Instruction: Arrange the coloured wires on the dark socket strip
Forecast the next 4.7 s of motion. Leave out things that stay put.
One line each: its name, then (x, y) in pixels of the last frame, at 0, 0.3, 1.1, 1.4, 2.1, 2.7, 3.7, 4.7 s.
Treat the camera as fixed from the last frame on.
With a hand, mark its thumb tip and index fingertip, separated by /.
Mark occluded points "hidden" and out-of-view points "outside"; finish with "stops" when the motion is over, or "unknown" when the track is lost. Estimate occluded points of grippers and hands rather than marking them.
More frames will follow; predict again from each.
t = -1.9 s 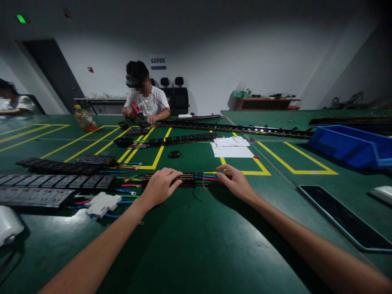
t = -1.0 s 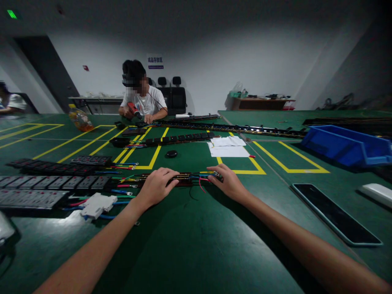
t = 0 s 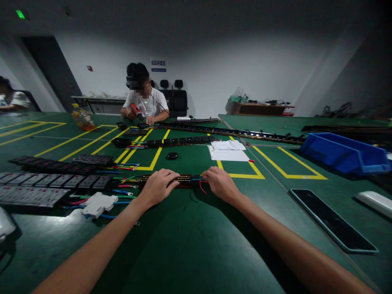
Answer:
right hand: (205, 176)/(202, 178) (205, 176)/(202, 177) (213, 171)/(210, 173) (212, 171)/(209, 174) (214, 171)/(213, 177) (212, 172)/(211, 179) (213, 173)/(210, 174) (219, 167)/(221, 176)

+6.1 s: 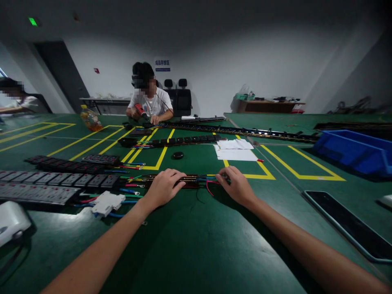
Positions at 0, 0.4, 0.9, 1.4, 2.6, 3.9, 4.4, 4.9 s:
right hand: (218, 176)/(220, 178) (215, 179)/(216, 177) (216, 178)/(215, 178) (215, 177)/(214, 176) (216, 177)/(214, 177) (215, 175)/(210, 177) stops

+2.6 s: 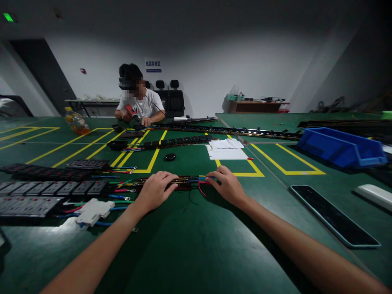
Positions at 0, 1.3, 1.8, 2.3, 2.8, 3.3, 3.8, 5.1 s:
right hand: (208, 178)/(206, 178) (207, 175)/(202, 178) (207, 177)/(199, 176) (208, 177)/(200, 176) (210, 178)/(197, 176) (210, 177)/(197, 176) (205, 176)/(200, 176) (207, 175)/(201, 177)

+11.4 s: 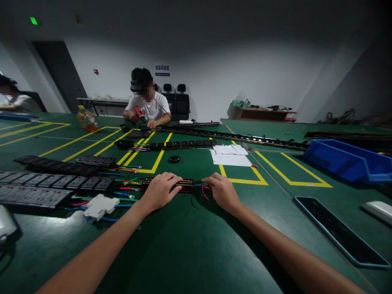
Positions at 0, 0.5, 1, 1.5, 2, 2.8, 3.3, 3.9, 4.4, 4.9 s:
right hand: (212, 183)/(202, 181) (214, 184)/(201, 182) (212, 183)/(201, 182) (208, 180)/(204, 181) (208, 181)/(206, 183) (209, 178)/(210, 178) (213, 179)/(209, 179) (214, 176)/(213, 170) (212, 180)/(209, 168) (212, 179)/(209, 180)

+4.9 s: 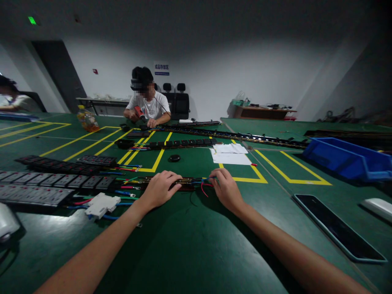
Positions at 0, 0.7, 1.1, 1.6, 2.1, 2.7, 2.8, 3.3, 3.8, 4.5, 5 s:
right hand: (212, 178)/(209, 179) (211, 178)/(212, 180) (211, 178)/(211, 178) (220, 173)/(217, 176) (216, 178)/(213, 176) (219, 174)/(218, 182) (217, 174)/(217, 181) (217, 171)/(213, 173) (215, 169)/(211, 173) (223, 169)/(218, 170) (220, 175)/(216, 175)

